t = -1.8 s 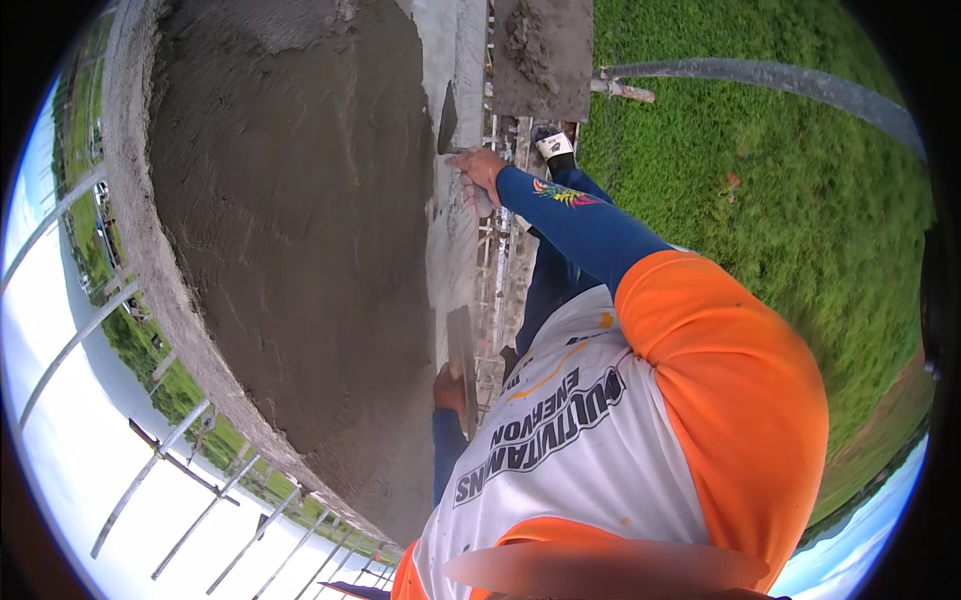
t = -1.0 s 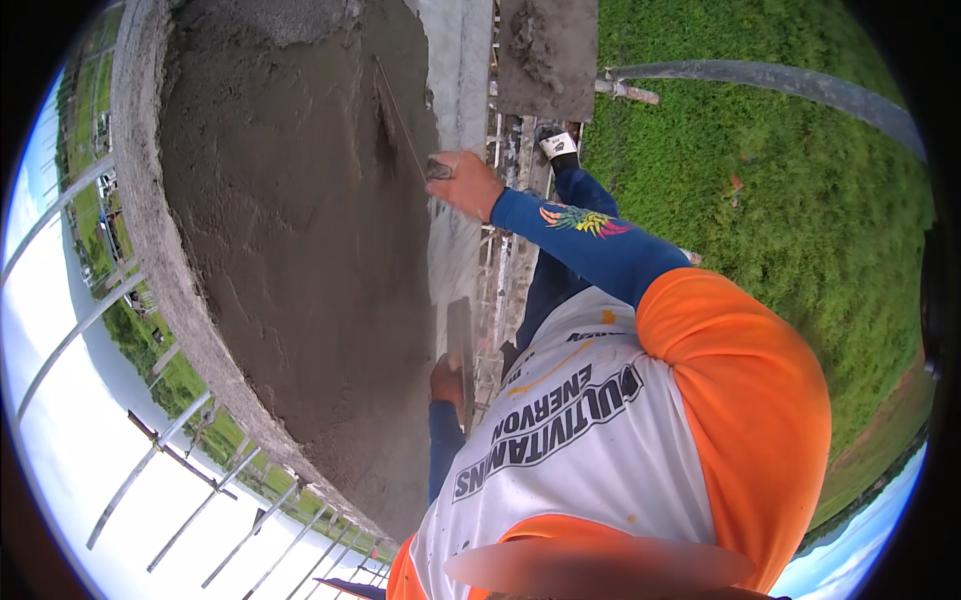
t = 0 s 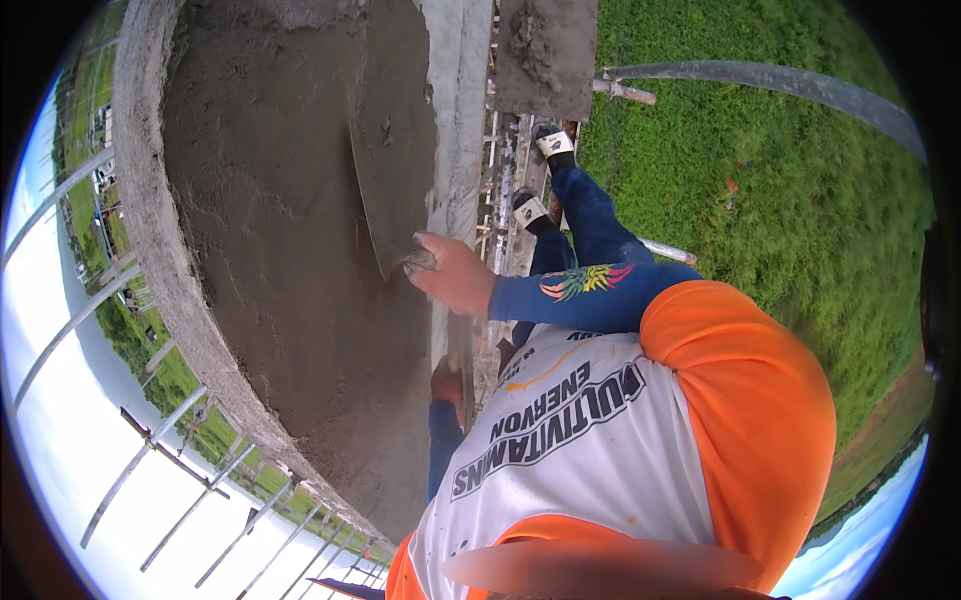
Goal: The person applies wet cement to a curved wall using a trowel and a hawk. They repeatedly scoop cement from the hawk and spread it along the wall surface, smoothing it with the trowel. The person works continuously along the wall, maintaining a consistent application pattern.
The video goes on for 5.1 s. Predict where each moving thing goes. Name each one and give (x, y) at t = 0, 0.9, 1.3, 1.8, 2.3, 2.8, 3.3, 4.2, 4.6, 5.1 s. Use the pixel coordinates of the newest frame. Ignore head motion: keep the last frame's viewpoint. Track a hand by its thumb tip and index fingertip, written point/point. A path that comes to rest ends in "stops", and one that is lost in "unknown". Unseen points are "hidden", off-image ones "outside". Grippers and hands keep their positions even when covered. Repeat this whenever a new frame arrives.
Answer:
pointed steel trowel: (390, 217) (408, 31) (401, 165) (432, 175) (387, 177) (505, 118) (566, 79) (577, 49) (597, 75) (547, 65)
rectangular plastering hawk: (459, 357) (458, 355) (457, 358) (460, 354) (464, 354) (479, 257) (499, 154) (523, 186) (516, 187) (505, 188)
left hand: (461, 362)/(456, 355) (462, 366)/(455, 358) (460, 364)/(454, 359) (462, 364)/(455, 355) (464, 354)/(461, 350) (475, 267)/(471, 254) (495, 165)/(490, 160) (513, 176)/(515, 183) (503, 175)/(510, 183) (496, 179)/(504, 181)
right hand: (413, 269)/(413, 239) (444, 69)/(437, 63) (436, 170)/(423, 151) (431, 218)/(435, 223) (389, 249)/(400, 227) (512, 153)/(502, 150) (568, 98)/(573, 104) (580, 70)/(592, 73) (604, 103)/(611, 102) (548, 78)/(552, 86)

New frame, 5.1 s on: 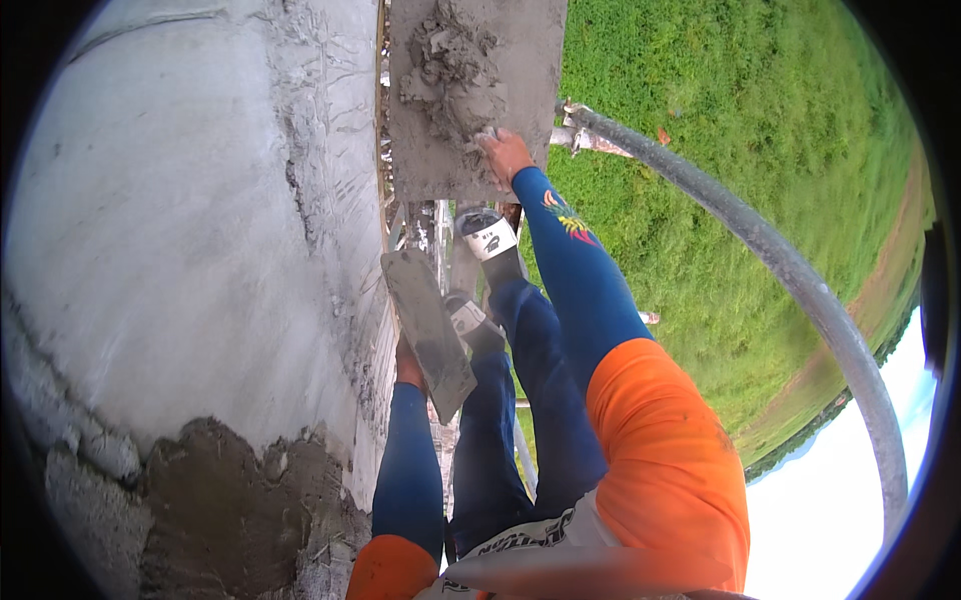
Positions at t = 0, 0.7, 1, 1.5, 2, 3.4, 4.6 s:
pointed steel trowel: (475, 114) (800, 599) outside outside outside hidden hidden
rectangular plastering hawk: (428, 333) (541, 286) (633, 423) outside (505, 599) outside (524, 575)
left hand: (414, 325)/(426, 317) (591, 251)/(593, 178) (600, 488)/(686, 295) outside outside outside outside/(479, 594)
right hand: (478, 140)/(484, 149) outside/(750, 563) (760, 599)/(799, 581) outside unknown

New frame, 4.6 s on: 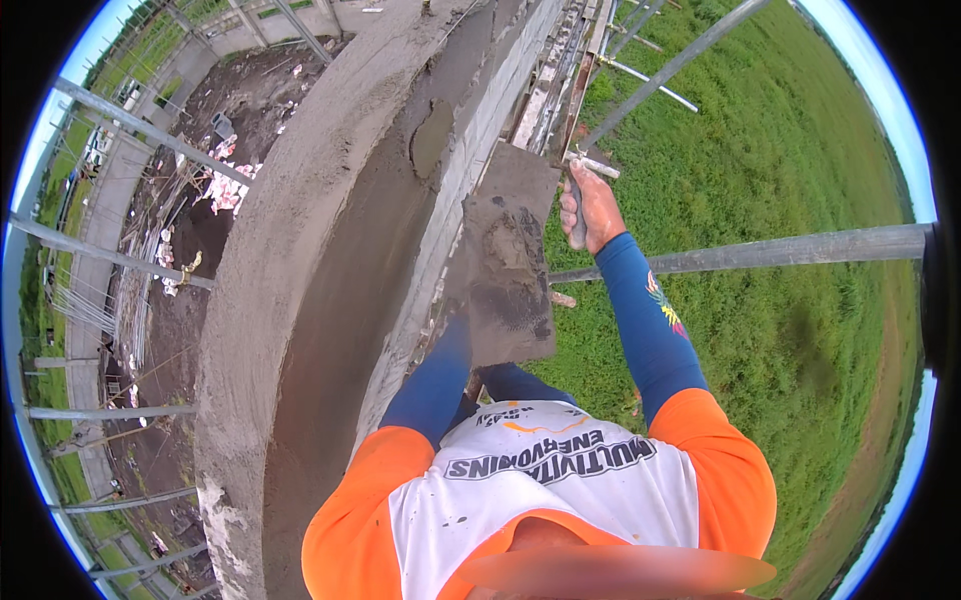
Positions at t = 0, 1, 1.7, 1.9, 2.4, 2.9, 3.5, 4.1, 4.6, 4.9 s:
pointed steel trowel: (559, 168) (591, 142) (568, 268) (545, 230) (470, 95) (452, 93) (408, 181) (460, 93) (447, 80) (433, 157)
rectangular plastering hawk: (506, 276) (500, 265) (501, 203) (505, 185) (428, 322) (402, 374) (415, 378) stops
left hand: (485, 238)/(502, 227) (476, 222)/(498, 212) (484, 194)/(517, 186) (477, 206)/(505, 204) (425, 333)/(422, 315) (406, 389)/(403, 374) (415, 390)/(416, 374) (412, 386)/(413, 374) (416, 387)/(415, 373) (420, 388)/(414, 371)
right hand: (571, 161)/(568, 185) (592, 199)/(584, 216) (563, 320)/(569, 315) (532, 285)/(539, 285) (463, 147)/(468, 151) (458, 154)/(473, 131) (409, 254)/(423, 228) (465, 141)/(465, 129) (451, 150)/(462, 140) (449, 223)/(459, 195)

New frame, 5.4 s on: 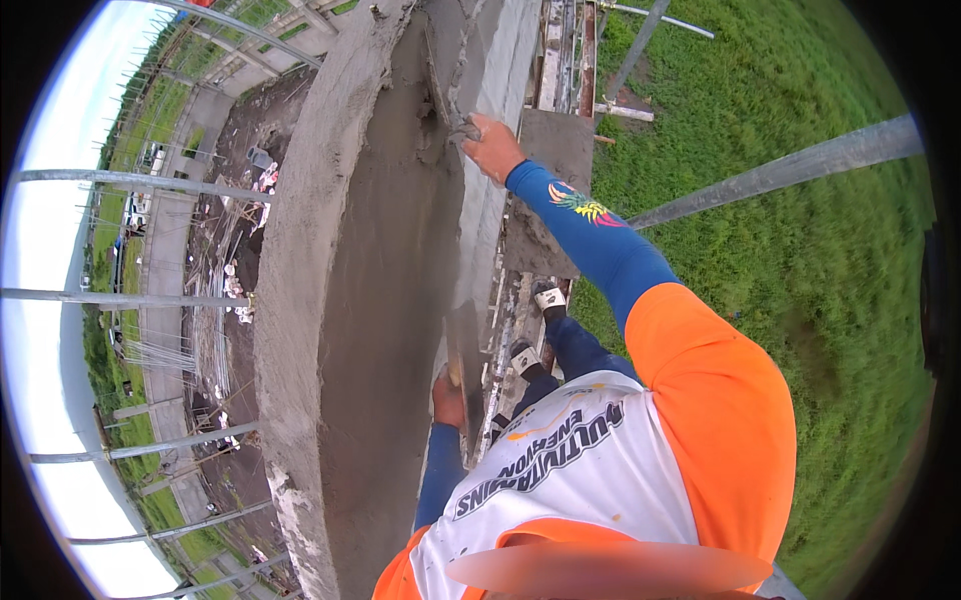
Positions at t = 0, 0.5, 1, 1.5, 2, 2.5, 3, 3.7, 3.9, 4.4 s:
pointed steel trowel: (447, 93) (422, 203) (414, 148) (407, 134) (461, 48) (445, 70) (400, 269) (381, 257) (387, 262) (472, 93)
right hand: (465, 144)/(469, 125) (448, 250)/(447, 222) (433, 214)/(442, 179) (460, 171)/(459, 146) (492, 91)/(497, 75) (464, 116)/(466, 106) (446, 289)/(440, 262) (435, 280)/(433, 257) (444, 269)/(438, 250) (483, 134)/(492, 121)

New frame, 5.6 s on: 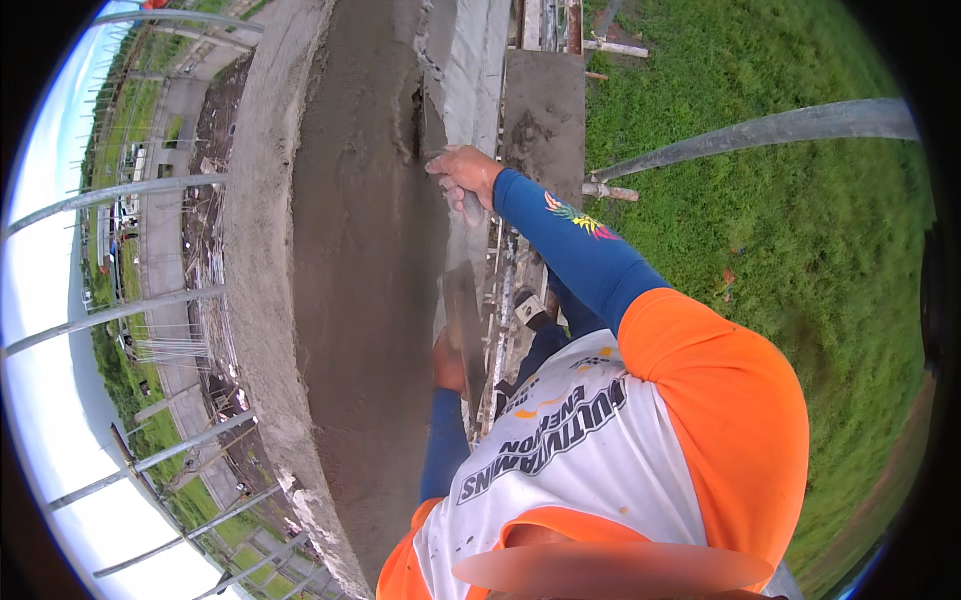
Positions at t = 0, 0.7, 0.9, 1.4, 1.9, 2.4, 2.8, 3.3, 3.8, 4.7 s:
pointed steel trowel: (426, 132) (434, 161) (416, 153) (395, 176) (410, 186) (406, 125) (390, 210) (397, 164) (381, 294) (562, 151)
right hand: (429, 169)/(442, 167) (428, 219)/(427, 212) (409, 216)/(412, 201) (405, 246)/(407, 230) (416, 253)/(419, 243) (406, 173)/(420, 174) (395, 287)/(392, 261) (421, 222)/(413, 205) (426, 306)/(412, 282) (614, 159)/(601, 137)

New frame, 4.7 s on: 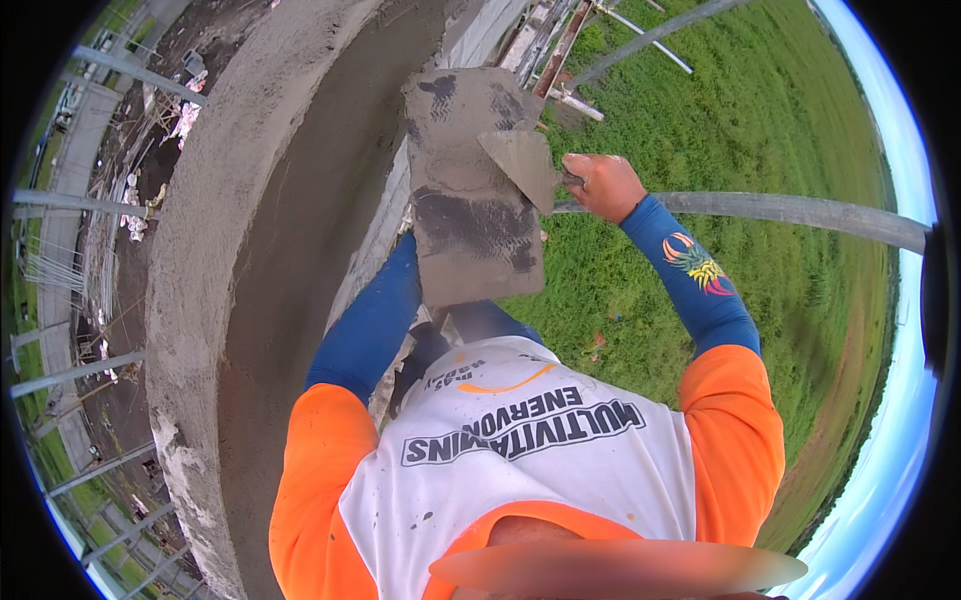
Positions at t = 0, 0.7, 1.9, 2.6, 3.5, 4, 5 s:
pointed steel trowel: (526, 165) (577, 143) (552, 191) (410, 147) (442, 83) (406, 137) (432, 79)
right hand: (569, 186)/(565, 164) (602, 203)/(616, 175) (587, 216)/(589, 188) (468, 134)/(448, 112) (529, 63)/(525, 50) (454, 126)/(438, 109) (475, 101)/(474, 80)

